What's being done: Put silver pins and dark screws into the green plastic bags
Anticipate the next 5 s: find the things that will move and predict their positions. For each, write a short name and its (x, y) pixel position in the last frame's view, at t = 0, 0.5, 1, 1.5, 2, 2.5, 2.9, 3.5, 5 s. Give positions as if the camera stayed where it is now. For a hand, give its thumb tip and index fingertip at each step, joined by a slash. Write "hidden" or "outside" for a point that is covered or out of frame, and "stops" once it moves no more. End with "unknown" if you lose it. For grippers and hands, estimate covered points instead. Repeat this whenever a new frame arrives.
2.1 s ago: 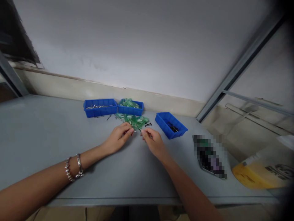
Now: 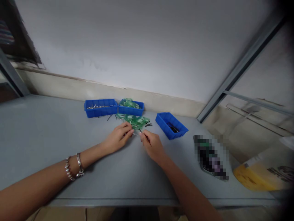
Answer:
left hand: (134, 131)/(131, 138) (134, 131)/(132, 137) (136, 134)/(133, 141) (135, 133)/(132, 139) (135, 131)/(133, 137) (136, 133)/(134, 139) (134, 132)/(134, 135) (133, 128)/(131, 133) (98, 106)/(97, 103)
right hand: (140, 133)/(144, 142) (141, 134)/(143, 142) (145, 131)/(147, 138) (142, 132)/(145, 138) (143, 132)/(144, 138) (143, 132)/(144, 137) (141, 133)/(142, 137) (145, 131)/(145, 135) (235, 184)/(237, 181)

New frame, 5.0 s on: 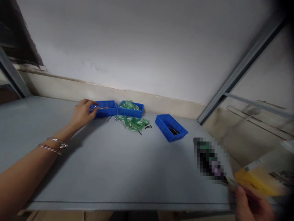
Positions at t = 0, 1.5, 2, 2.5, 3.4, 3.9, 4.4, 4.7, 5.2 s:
silver pin: (109, 119) hidden hidden hidden hidden hidden hidden hidden (133, 134)
left hand: (98, 107)/(97, 105) (112, 122)/(113, 119) (107, 120)/(110, 122) (108, 120)/(111, 122) (107, 119)/(110, 116) (103, 117)/(110, 112) (105, 116)/(111, 113) (110, 115)/(113, 114) (134, 137)/(131, 134)
right hand: (236, 188)/(238, 186) (234, 189)/(234, 182) (234, 190)/(228, 181) (233, 190)/(229, 185) (219, 170)/(212, 163) (211, 164)/(205, 158) (211, 164)/(205, 157) (211, 163)/(206, 156) (135, 133)/(135, 140)

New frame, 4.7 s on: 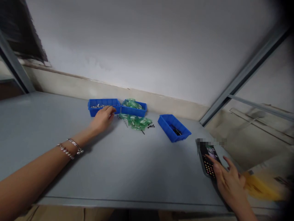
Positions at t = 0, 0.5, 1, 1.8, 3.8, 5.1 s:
silver pin: hidden (137, 133) (139, 134) (140, 132) (142, 137) (141, 138)
left hand: (113, 113)/(116, 112) (139, 136)/(134, 133) (139, 132)/(137, 140) (139, 131)/(134, 140) (139, 135)/(136, 140) (138, 137)/(137, 140)
right hand: (215, 165)/(209, 158) (140, 132)/(139, 139) (139, 135)/(140, 142) (142, 132)/(143, 135) (225, 164)/(221, 158) (239, 178)/(238, 177)

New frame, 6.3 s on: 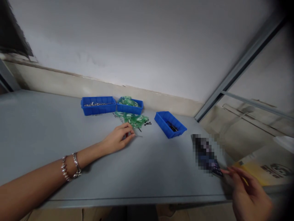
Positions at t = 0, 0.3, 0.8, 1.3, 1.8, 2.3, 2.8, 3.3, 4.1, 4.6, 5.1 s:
silver pin: (138, 136) (138, 136) (138, 136) (138, 136) (135, 132) (136, 131) (137, 130) (137, 131) (137, 129) (138, 133) (135, 132)
left hand: (134, 135)/(133, 138) (134, 135)/(133, 138) (134, 135)/(133, 138) (134, 135)/(133, 138) (134, 131)/(134, 133) (134, 129)/(132, 137) (134, 130)/(134, 134) (134, 129)/(132, 136) (134, 129)/(131, 138) (135, 131)/(131, 140) (134, 128)/(128, 137)
right hand: (231, 169)/(232, 168) (226, 168)/(226, 165) (220, 162)/(219, 155) (204, 149)/(200, 140) (137, 128)/(137, 137) (137, 131)/(139, 137) (141, 127)/(141, 136) (140, 129)/(140, 136) (141, 129)/(142, 135) (141, 129)/(143, 135) (138, 131)/(143, 140)

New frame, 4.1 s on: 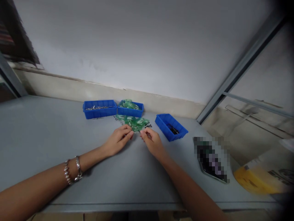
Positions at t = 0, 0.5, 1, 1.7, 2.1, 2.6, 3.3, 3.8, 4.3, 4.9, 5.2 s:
left hand: (134, 132)/(132, 141) (135, 134)/(131, 143) (134, 131)/(129, 141) (135, 133)/(131, 140) (134, 132)/(131, 140) (135, 133)/(131, 141) (90, 104)/(88, 102) (90, 105)/(87, 105) (91, 105)/(88, 105) stops
right hand: (141, 132)/(142, 138) (141, 132)/(143, 138) (139, 135)/(143, 143) (140, 136)/(143, 139) (141, 133)/(143, 139) (140, 135)/(141, 138) (241, 187)/(236, 183) (229, 189)/(226, 181) (229, 183)/(222, 173) (212, 165)/(204, 160) (213, 163)/(204, 157)

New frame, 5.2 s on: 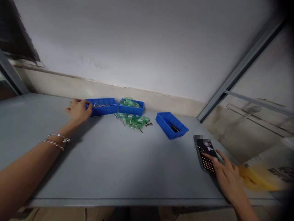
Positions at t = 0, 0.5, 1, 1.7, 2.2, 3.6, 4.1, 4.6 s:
left hand: (93, 104)/(90, 104) (93, 104)/(90, 104) (95, 106)/(93, 103) (100, 109)/(100, 106) stops
right hand: (212, 161)/(204, 155) (220, 160)/(210, 153) (225, 161)/(215, 154) (228, 162)/(219, 157) (227, 162)/(216, 161) (231, 164)/(219, 165) (213, 143)/(205, 147) (215, 152)/(205, 152)

